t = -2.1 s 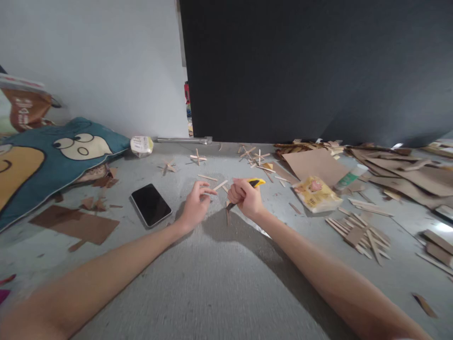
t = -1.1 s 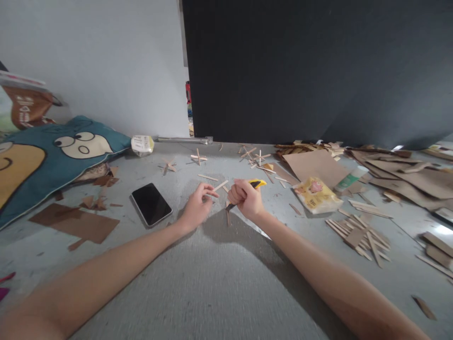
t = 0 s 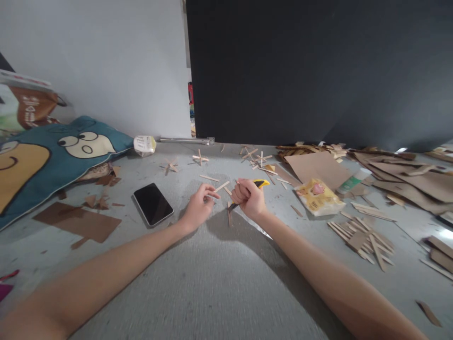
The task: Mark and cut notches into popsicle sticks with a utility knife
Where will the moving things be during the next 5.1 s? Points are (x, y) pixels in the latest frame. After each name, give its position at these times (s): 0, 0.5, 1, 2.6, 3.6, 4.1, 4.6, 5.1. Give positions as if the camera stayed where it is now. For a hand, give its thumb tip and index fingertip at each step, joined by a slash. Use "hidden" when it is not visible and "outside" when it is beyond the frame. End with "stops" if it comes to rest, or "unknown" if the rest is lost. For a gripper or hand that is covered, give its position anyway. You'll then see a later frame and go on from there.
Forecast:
yellow and black utility knife: (249, 193) (248, 193) (248, 192) (245, 198) (264, 215) (251, 218) (246, 214) (240, 208)
wooden popsicle stick: (229, 216) (229, 216) (229, 216) hidden (216, 188) (222, 190) stops
left hand: (210, 201)/(214, 193) (211, 201)/(214, 193) (211, 201)/(214, 193) (212, 223)/(217, 225) (221, 193)/(218, 205) (223, 196)/(223, 207) stops
right hand: (237, 179)/(252, 196) (237, 180)/(251, 197) (231, 182)/(247, 198) (230, 186)/(237, 206) (241, 205)/(237, 206) (237, 211)/(229, 203) (234, 209)/(231, 189) (237, 210)/(227, 198)

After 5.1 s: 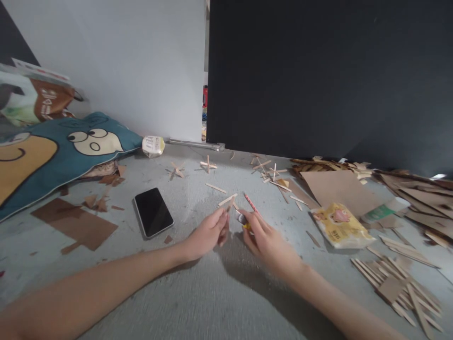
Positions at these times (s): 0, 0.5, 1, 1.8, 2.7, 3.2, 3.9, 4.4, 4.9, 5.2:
yellow and black utility knife: (248, 228) (249, 230) (249, 229) (249, 229) (249, 226) (249, 228) (251, 222) (255, 220) (256, 220) (262, 217)
wooden popsicle stick: (230, 207) (234, 211) (235, 212) (236, 214) (234, 209) (234, 212) (232, 208) stops
left hand: (231, 212)/(226, 226) (233, 220)/(231, 229) (233, 219)/(232, 229) (237, 219)/(230, 231) (234, 220)/(238, 225) (231, 226)/(238, 221) (237, 220)/(240, 222) (235, 217)/(231, 229) (233, 215)/(231, 227) (232, 213)/(228, 227)
right hand: (245, 229)/(234, 214) (250, 230)/(235, 216) (251, 229)/(236, 216) (250, 229)/(235, 217) (249, 226)/(235, 216) (248, 228)/(233, 217) (247, 224)/(233, 212) (251, 222)/(237, 209) (252, 222)/(238, 208) (255, 219)/(244, 206)

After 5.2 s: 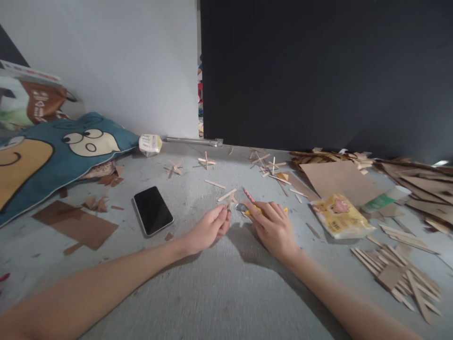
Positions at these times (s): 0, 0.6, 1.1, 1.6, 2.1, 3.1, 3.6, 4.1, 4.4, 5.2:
yellow and black utility knife: (260, 212) (252, 219) (251, 220) (250, 221) (249, 221) (249, 221) (249, 222) (248, 221) (249, 215) (251, 212)
left hand: (230, 208)/(227, 223) (231, 209)/(228, 224) (232, 211)/(228, 225) (236, 215)/(230, 228) (236, 218)/(228, 230) (234, 222)/(226, 231) (232, 226)/(225, 232) (231, 221)/(226, 229) (234, 215)/(226, 225) (230, 207)/(224, 220)
right hand: (254, 213)/(242, 202) (250, 220)/(238, 212) (251, 219)/(238, 213) (251, 220)/(236, 215) (252, 220)/(235, 216) (251, 220)/(234, 215) (251, 219)/(235, 215) (249, 219)/(233, 214) (246, 219)/(233, 209) (251, 218)/(234, 204)

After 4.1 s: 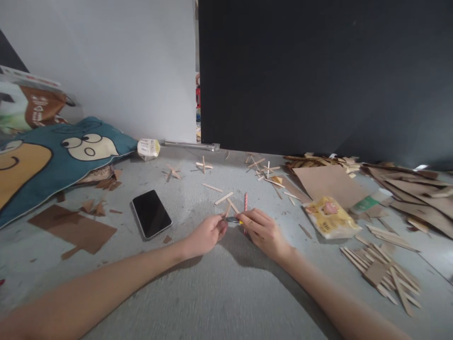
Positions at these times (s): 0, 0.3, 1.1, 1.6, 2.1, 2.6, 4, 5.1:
yellow and black utility knife: (245, 223) (246, 218) (247, 215) (251, 212) (252, 222) (248, 224) (250, 220) (251, 216)
left hand: (229, 223)/(223, 231) (231, 218)/(223, 227) (227, 210)/(221, 223) (227, 210)/(224, 225) (235, 223)/(229, 235) (236, 227)/(231, 235) (235, 230)/(232, 237) (231, 215)/(226, 227)
right hand: (246, 222)/(231, 217) (243, 222)/(230, 212) (248, 221)/(231, 207) (250, 216)/(239, 201) (234, 217)/(234, 224) (235, 222)/(235, 230) (237, 225)/(235, 228) (245, 218)/(242, 215)

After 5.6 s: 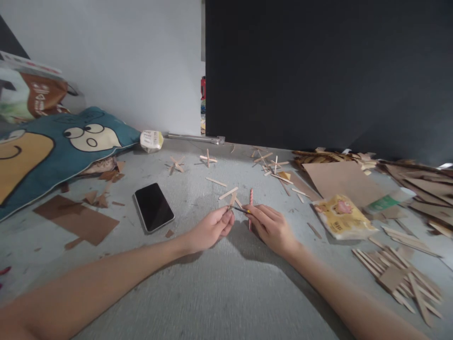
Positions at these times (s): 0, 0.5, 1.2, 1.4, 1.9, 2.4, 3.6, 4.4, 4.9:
left hand: (235, 211)/(230, 226) (237, 212)/(228, 227) (239, 216)/(227, 227) (237, 217)/(233, 226) (239, 216)/(227, 229) (234, 222)/(225, 228) (237, 217)/(225, 229) (238, 214)/(228, 228) (241, 218)/(234, 230)
right hand: (250, 216)/(240, 209) (250, 218)/(239, 208) (250, 218)/(237, 211) (249, 218)/(237, 212) (252, 218)/(240, 212) (250, 218)/(237, 212) (247, 218)/(234, 212) (239, 216)/(248, 232) (237, 215)/(239, 218)

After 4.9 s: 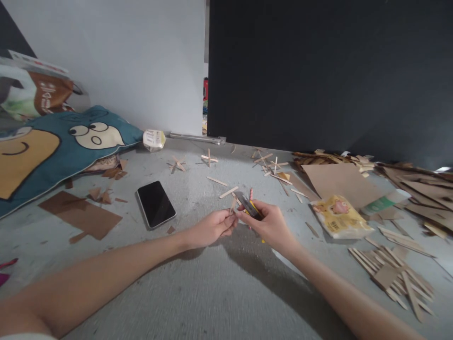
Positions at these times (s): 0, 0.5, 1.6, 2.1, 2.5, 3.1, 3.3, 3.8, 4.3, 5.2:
yellow and black utility knife: (253, 212) (256, 206) (250, 217) (250, 217) (249, 219) stops
left hand: (241, 216)/(234, 228) (239, 212)/(233, 226) (239, 217)/(230, 229) (235, 220)/(225, 231) (232, 224)/(224, 234) (227, 232)/(224, 234) (228, 230)/(224, 235) (232, 228)/(225, 233) (237, 224)/(226, 231) (235, 222)/(226, 233)
right hand: (237, 212)/(239, 216) (248, 206)/(247, 214) (249, 218)/(239, 215) (250, 217)/(239, 215) (249, 217)/(238, 218) (248, 218)/(240, 222) (250, 217)/(240, 222) stops

